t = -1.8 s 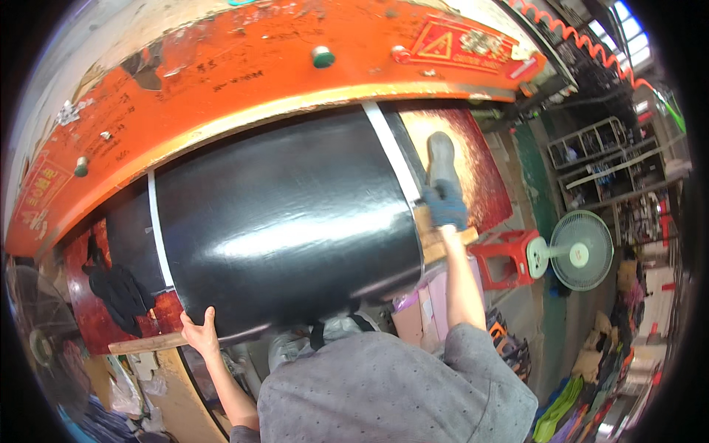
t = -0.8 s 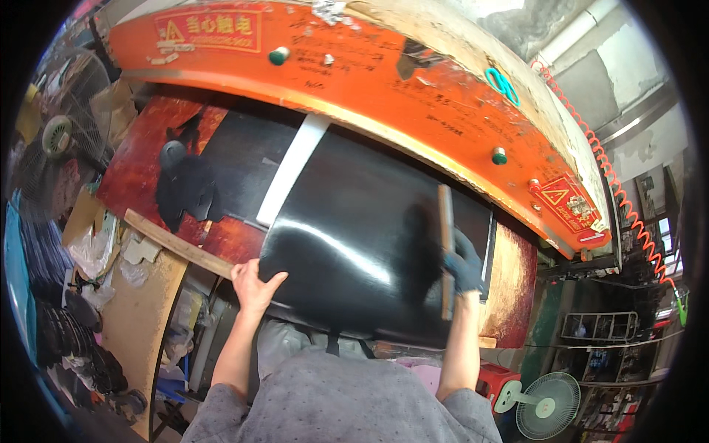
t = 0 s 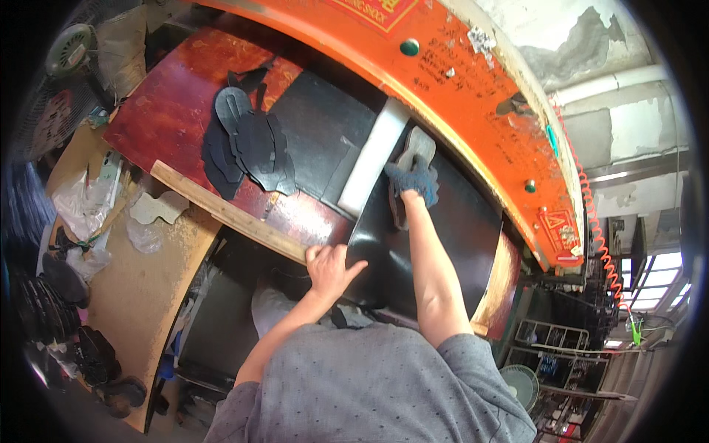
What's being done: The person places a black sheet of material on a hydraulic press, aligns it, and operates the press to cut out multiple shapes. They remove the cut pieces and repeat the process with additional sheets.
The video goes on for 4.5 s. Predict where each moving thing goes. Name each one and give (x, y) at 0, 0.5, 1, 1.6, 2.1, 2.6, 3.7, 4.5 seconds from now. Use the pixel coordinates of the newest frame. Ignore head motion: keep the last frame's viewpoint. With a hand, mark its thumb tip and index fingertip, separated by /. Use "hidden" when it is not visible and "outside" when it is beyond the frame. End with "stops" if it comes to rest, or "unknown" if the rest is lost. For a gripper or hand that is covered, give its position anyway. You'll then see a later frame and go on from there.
large glossy black sheet: (427, 238) (428, 228) (427, 208) (419, 200) (417, 203) (419, 226) (394, 253) (394, 253)
sole-shaped metal cutting die: (410, 175) (419, 161) (429, 147) (429, 147) (429, 147) (429, 147) (450, 201) (459, 204)
red sliding press table with wooden handle: (244, 183) (256, 154) (286, 113) (292, 102) (287, 111) (265, 149) (247, 191) (247, 191)
left hand: (364, 263)/(343, 253) (362, 227)/(345, 205) (371, 171)/(353, 159) (385, 156)/(363, 148) (376, 172)/(355, 163) (371, 211)/(350, 207) (373, 262)/(368, 235) (372, 253)/(390, 219)
right hand: (387, 168)/(420, 156) (432, 161)/(438, 156) (517, 188)/(512, 190) (483, 245)/(489, 245) (476, 253)/(485, 250) (443, 182)/(457, 173) (462, 209)/(442, 191) (430, 227)/(451, 203)

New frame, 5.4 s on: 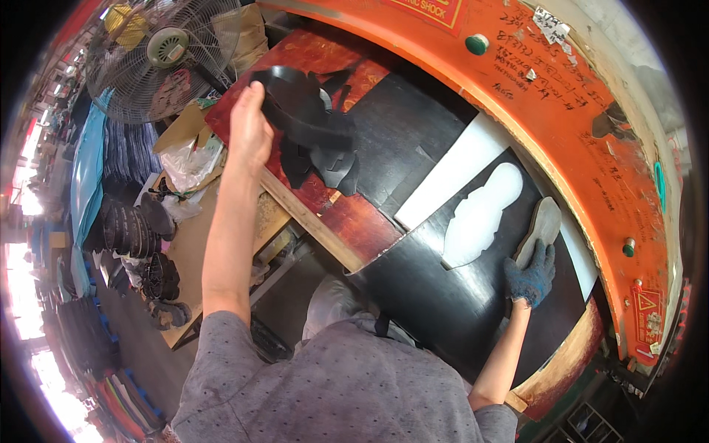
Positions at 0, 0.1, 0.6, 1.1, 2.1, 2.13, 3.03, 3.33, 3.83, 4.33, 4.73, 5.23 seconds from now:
sole-shaped metal cutting die: (536, 241) (536, 241) (536, 241) (535, 243) (379, 225) stops
black sole-shaped cut piece: (301, 109) (278, 89) (325, 128) (331, 131) (343, 200) (345, 197) (342, 201) (353, 203) (337, 216) stops
black sole-shaped cut piece: hidden hidden hidden hidden hidden hidden (323, 152) (323, 152) (327, 158) (331, 144) (270, 137) (289, 140)
left hand: (257, 81)/(273, 77) (240, 62)/(251, 60) (321, 181)/(328, 169) (331, 170)/(313, 157) (326, 232)/(317, 207) (327, 231)/(320, 208) (336, 222)/(334, 214) (335, 241)/(332, 235) (323, 191)/(304, 179) (314, 164)/(308, 152) (255, 141)/(257, 136) (283, 135)/(286, 122)
right hand: (511, 263)/(543, 242) (511, 263)/(542, 242) (510, 263)/(542, 241) (514, 261)/(543, 241) (371, 152)/(363, 153) (372, 146)/(364, 147) (368, 209)/(358, 183) (471, 103)/(473, 90) (466, 223)/(477, 211) (364, 143)/(350, 114) (415, 132)/(409, 124) (463, 189)/(463, 137)

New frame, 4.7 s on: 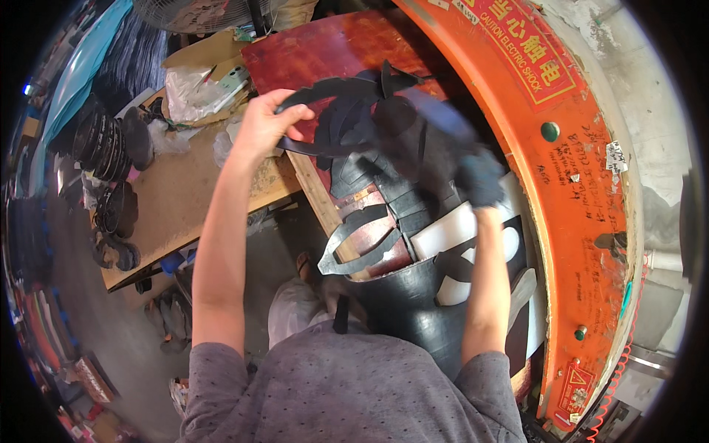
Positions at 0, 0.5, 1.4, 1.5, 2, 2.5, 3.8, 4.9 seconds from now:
black sole-shaped cut piece: (327, 111) (373, 137) (318, 120) (318, 122) (358, 209) (377, 232) (373, 238) (373, 238)
black sole-shaped cut piece: hidden hidden hidden hidden (362, 150) (362, 150) (370, 163) (346, 199)
left hand: (306, 107)/(307, 102) (367, 126)/(367, 110) (304, 56)/(327, 40) (289, 57)/(311, 41) (310, 216)/(313, 203) (335, 249)/(338, 232) (348, 170)/(340, 153) (314, 186)/(318, 182)
right hand: (456, 171)/(453, 160) (479, 241)/(499, 198) (351, 181)/(322, 192) (366, 170)/(340, 175) (430, 181)/(424, 170) (426, 182)/(421, 177) (389, 183)/(394, 164) (540, 238)/(537, 238)

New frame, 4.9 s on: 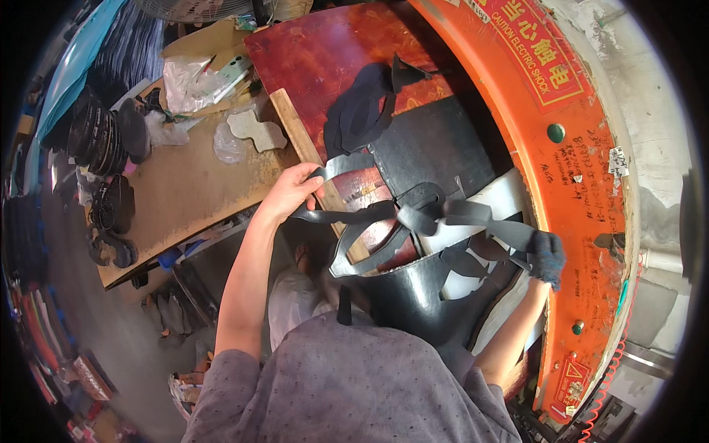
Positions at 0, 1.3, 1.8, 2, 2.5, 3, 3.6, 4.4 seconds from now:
black sole-shaped cut piece: (354, 194) (412, 188) (395, 217) (385, 217) (386, 218) (382, 228) stops
black sole-shaped cut piece: (366, 109) (366, 109) (366, 109) (366, 109) (366, 109) (368, 104) (386, 142) (382, 183)
bunch of black leaf-shaped offcuts: (474, 257) (485, 256) (513, 250) stops
left hand: (320, 180)/(324, 175) (381, 178)/(391, 173) (363, 239)/(373, 216) (350, 254)/(360, 227) (351, 252)/(359, 232) (362, 144)/(337, 118) (361, 159)/(358, 152) (346, 228)/(346, 214)
right hand: (541, 234)/(537, 234) (549, 261)/(560, 250) (439, 192)/(449, 178) (429, 188)/(441, 167) (439, 183)/(446, 172) (446, 197)/(451, 177) (438, 170)/(440, 163) (453, 147)/(446, 141)

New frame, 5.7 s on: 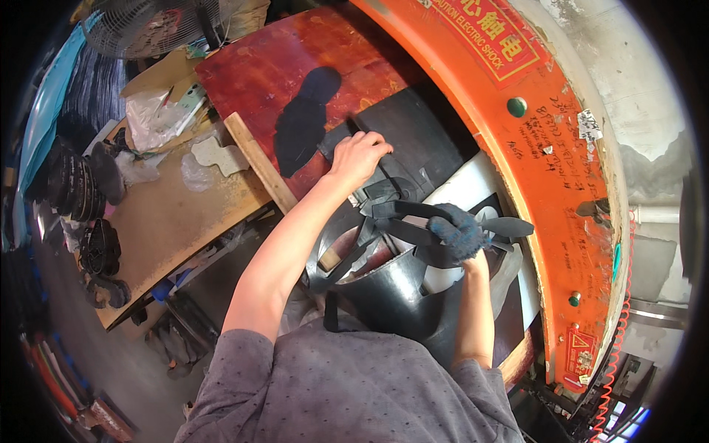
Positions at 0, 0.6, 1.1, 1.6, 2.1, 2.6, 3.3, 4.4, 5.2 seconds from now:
black sole-shaped cut piece: (371, 233) (348, 230) (344, 237) (344, 237) (344, 237) (344, 237) (344, 237) hidden hidden
black sole-shaped cut piece: (305, 122) (309, 108) (310, 128) (335, 144) (288, 191) (318, 167) (296, 201) (352, 224) hidden
bunch of black leaf-shaped offcuts: (498, 233) (498, 233) (498, 233) (498, 233) (481, 236) stops
left hand: (382, 155)/(387, 152) (314, 136)/(301, 115) (296, 128)/(292, 119) (331, 159)/(333, 151) (252, 189)/(257, 186) (279, 184)/(277, 169) (283, 242)/(280, 229) (334, 263)/(308, 233) (313, 238)/(319, 222)
right hand: (434, 224)/(428, 215) (401, 184)/(405, 169) (385, 180)/(395, 153) (343, 185)/(347, 163) (497, 247)/(501, 229) (363, 179)/(371, 151) (327, 150)/(338, 128) (405, 161)/(415, 140) (385, 259)/(358, 270)

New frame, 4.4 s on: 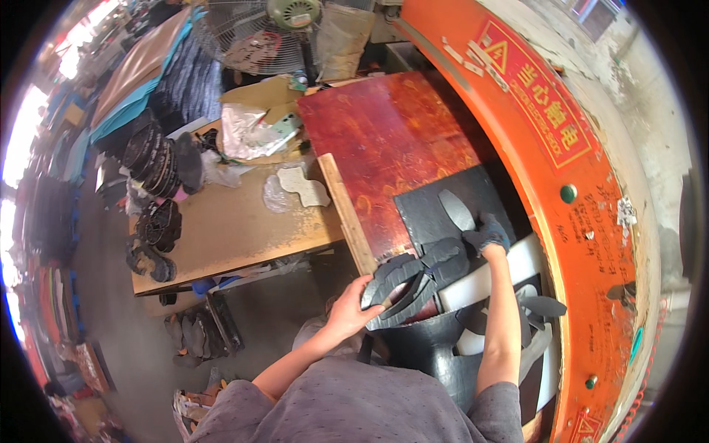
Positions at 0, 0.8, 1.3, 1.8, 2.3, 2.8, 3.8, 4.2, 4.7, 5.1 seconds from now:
stack of black cut sole outlines: (412, 284) (410, 272) (357, 257) (236, 219) (241, 229) (254, 235) stops
bunch of black leaf-shaped offcuts: (526, 310) (526, 310) (526, 310) (526, 310) (526, 310) (524, 305) (500, 329) (490, 317) (511, 340) (467, 440)
left hand: (384, 308)/(368, 276) (374, 281)/(382, 269) (350, 300)/(342, 273) (251, 253)/(246, 250) (257, 262)/(238, 257) (413, 327)/(421, 309) (415, 326)/(421, 311) (416, 327)/(421, 312) (416, 323)/(422, 307) (418, 334)/(431, 326)
right hand: (466, 232)/(478, 214) (432, 311)/(405, 317) (409, 231)/(392, 220) (257, 212)/(260, 210) (411, 316)/(410, 303) (507, 325)/(528, 304) (514, 342)/(521, 333) (466, 344)/(506, 318) (500, 336)/(502, 332) (463, 435)/(471, 424)

